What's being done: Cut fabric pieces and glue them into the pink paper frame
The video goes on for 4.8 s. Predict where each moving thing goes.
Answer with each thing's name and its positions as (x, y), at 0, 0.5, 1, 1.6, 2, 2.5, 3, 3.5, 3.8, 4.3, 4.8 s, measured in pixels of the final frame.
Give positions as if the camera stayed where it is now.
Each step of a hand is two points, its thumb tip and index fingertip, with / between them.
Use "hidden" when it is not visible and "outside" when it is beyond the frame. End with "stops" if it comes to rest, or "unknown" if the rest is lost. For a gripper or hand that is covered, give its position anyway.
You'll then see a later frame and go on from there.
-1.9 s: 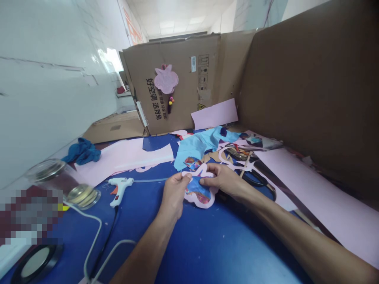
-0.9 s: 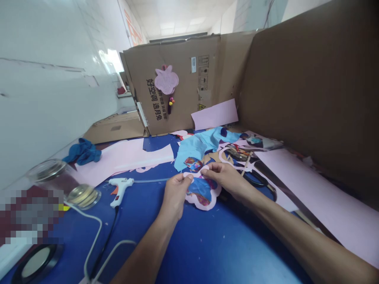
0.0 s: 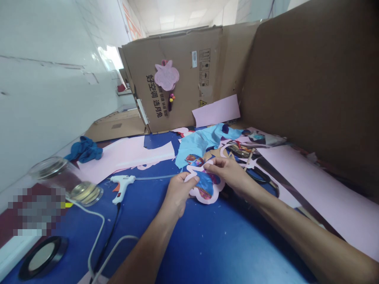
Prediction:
pink paper frame with blue fabric: (204, 183) (205, 182) (204, 182) (203, 184) (204, 184) (205, 183) (204, 183) (204, 184) (204, 185) (197, 179) (196, 176)
left hand: (204, 176)/(199, 178) (202, 174)/(198, 178) (202, 175)/(198, 179) (195, 169)/(191, 175) (198, 172)/(194, 179) (200, 173)/(195, 178) (207, 185)/(200, 176) (200, 173)/(195, 180) (200, 173)/(194, 181) (192, 169)/(188, 176) (190, 167)/(186, 175)
right hand: (202, 165)/(207, 171) (202, 164)/(208, 171) (202, 164)/(208, 171) (202, 167)/(208, 173) (201, 167)/(208, 172) (202, 166)/(208, 171) (203, 164)/(210, 172) (202, 167)/(208, 173) (201, 167)/(208, 174) (206, 157)/(208, 169) (202, 164)/(206, 171)

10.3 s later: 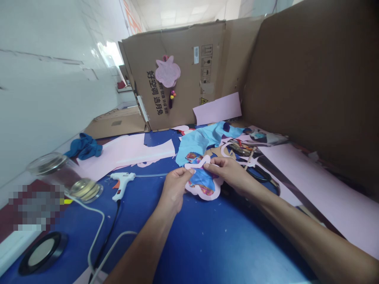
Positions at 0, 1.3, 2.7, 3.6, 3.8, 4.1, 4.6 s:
right hand: (201, 165)/(211, 173) (201, 166)/(209, 173) (201, 170)/(206, 173) (206, 157)/(209, 167) (208, 153)/(208, 165) (210, 151)/(210, 163) (202, 165)/(208, 172)

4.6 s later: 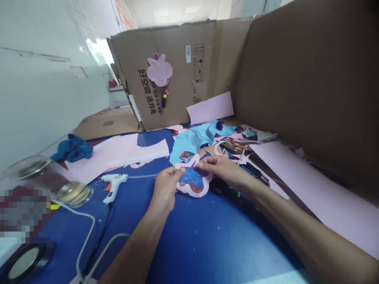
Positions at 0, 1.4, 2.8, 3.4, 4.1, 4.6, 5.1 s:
pink paper frame with blue fabric: (193, 178) (196, 169) (198, 165) (198, 164) (197, 165) (197, 166) (195, 176)
left hand: (188, 167)/(184, 174) (194, 168)/(194, 173) (198, 172)/(201, 178) (196, 175)/(200, 179) (197, 175)/(200, 179) (191, 165)/(189, 171) (191, 165)/(189, 168)
right hand: (195, 164)/(201, 171) (199, 159)/(206, 165) (203, 152)/(209, 161) (202, 153)/(209, 162) (202, 153)/(210, 163) (201, 155)/(206, 162) (195, 164)/(198, 170)

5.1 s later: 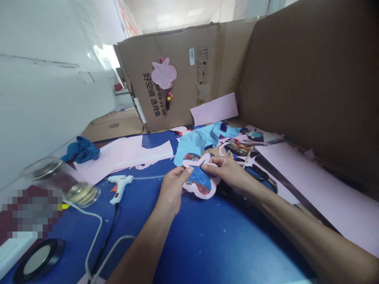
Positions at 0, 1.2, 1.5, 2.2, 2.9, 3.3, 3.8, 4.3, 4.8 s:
pink paper frame with blue fabric: (200, 178) (199, 181) (199, 181) (201, 182) (204, 185) (204, 185) (202, 183) (198, 179) (193, 174)
left hand: (196, 167)/(194, 169) (195, 169)/(192, 177) (195, 168)/(191, 176) (196, 168)/(191, 178) (198, 171)/(196, 180) (197, 168)/(196, 176) (197, 171)/(194, 178) (193, 169)/(190, 176) (187, 164)/(183, 174)

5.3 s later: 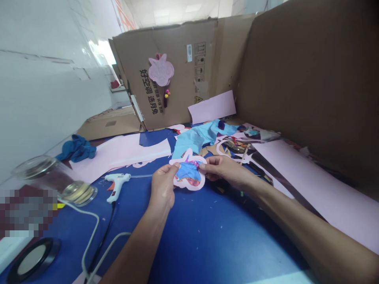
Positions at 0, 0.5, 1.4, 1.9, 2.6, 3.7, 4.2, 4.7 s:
pink paper frame with blue fabric: (188, 171) (189, 171) (189, 171) (197, 178) stops
left hand: (184, 161)/(180, 169) (183, 161)/(180, 169) (183, 162)/(180, 170) (191, 166)/(189, 174) (192, 167)/(187, 178) (192, 167)/(187, 178) (191, 167)/(189, 176) (191, 167)/(189, 174)
right hand: (196, 166)/(205, 172) (196, 174)/(203, 172) (195, 174)/(194, 161) (197, 170)/(195, 162) (197, 169)/(196, 164) (197, 163)/(203, 170) stops

